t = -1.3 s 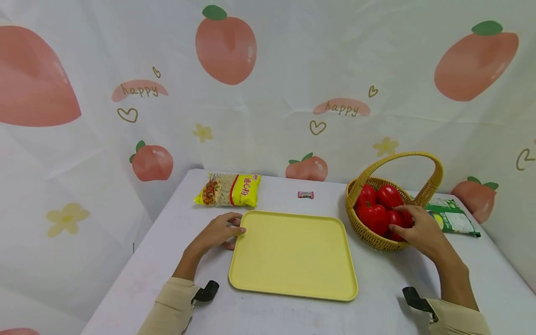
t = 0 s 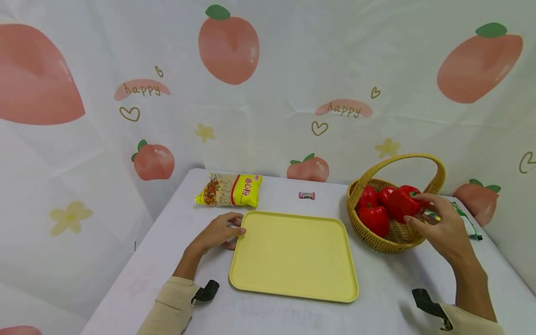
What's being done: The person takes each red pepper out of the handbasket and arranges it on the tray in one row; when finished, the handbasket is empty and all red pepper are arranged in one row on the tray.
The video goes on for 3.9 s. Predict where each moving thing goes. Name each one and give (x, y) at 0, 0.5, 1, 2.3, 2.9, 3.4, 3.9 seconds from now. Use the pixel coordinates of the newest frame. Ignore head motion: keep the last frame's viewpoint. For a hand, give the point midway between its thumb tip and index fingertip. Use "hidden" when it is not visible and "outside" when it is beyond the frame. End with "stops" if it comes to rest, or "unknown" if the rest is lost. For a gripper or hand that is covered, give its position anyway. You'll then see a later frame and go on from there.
red bell pepper: (405, 204) (396, 200) (371, 204) (299, 215) (274, 218) (261, 220) (257, 220)
right hand: (410, 208) (403, 204) (378, 210) (302, 224) (277, 225) (263, 226) (259, 226)

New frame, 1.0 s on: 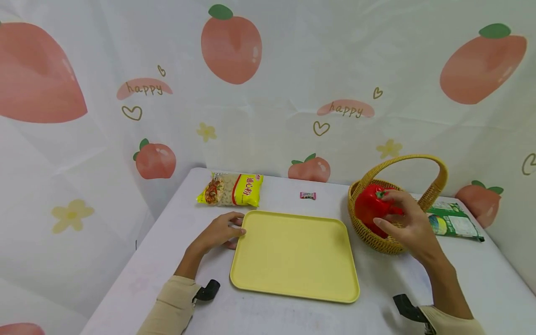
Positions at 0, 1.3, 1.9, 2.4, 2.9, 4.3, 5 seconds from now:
red bell pepper: (373, 205) (300, 215) (275, 217) (262, 219) (258, 220) stops
right hand: (380, 210) (303, 224) (278, 225) (264, 225) (260, 226) (259, 220) (266, 218)

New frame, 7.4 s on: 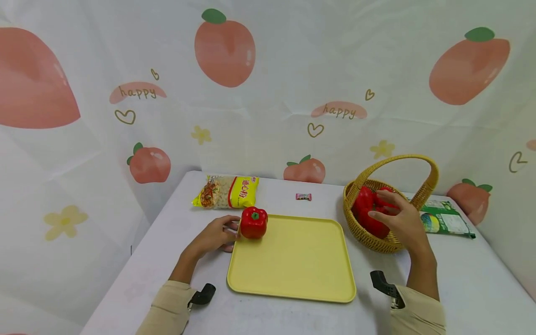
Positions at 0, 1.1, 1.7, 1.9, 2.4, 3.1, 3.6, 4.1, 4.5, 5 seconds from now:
red bell pepper: (373, 221) (374, 222) (375, 221) (374, 221) (378, 210) (363, 203) (327, 206) (304, 213) (294, 218) (290, 219)
right hand: (373, 202) (371, 211) (373, 212) (374, 212) (381, 203) (373, 200) (335, 203) (309, 212) (298, 215) (294, 216)

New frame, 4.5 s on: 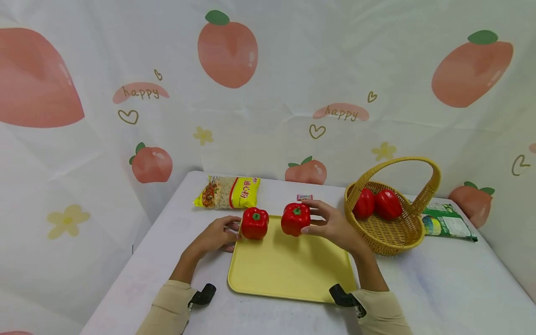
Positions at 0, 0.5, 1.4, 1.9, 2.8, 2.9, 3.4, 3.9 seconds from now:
red bell pepper: (296, 219) (291, 220) (284, 225) stops
right hand: (299, 216) (295, 217) (288, 223) (287, 224) (286, 225) (286, 225) (290, 221) (313, 214)

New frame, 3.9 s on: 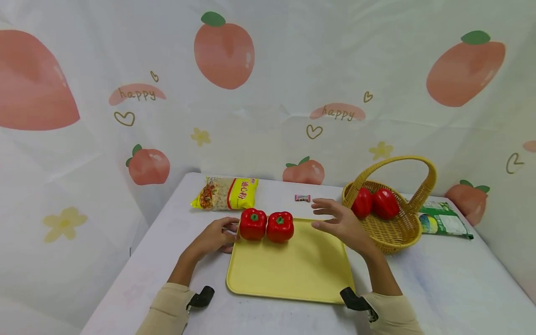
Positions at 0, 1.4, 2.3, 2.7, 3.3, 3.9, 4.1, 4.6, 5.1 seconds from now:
red bell pepper: (385, 204) (385, 204) (386, 203) (386, 203) (385, 206) (387, 206) (388, 206) (388, 206) (375, 211)
right hand: (311, 214) (385, 190) (377, 190) (378, 195) (375, 199) (380, 198) (383, 197) (388, 201) (380, 208)

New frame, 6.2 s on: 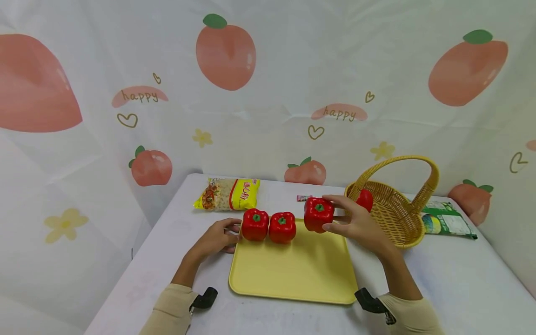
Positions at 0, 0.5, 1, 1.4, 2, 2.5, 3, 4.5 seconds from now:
red bell pepper: (319, 214) (314, 218) (313, 221) (312, 224) (310, 225) stops
right hand: (321, 214) (316, 217) (316, 218) (315, 220) (312, 223) (310, 226) (310, 226) (321, 219)

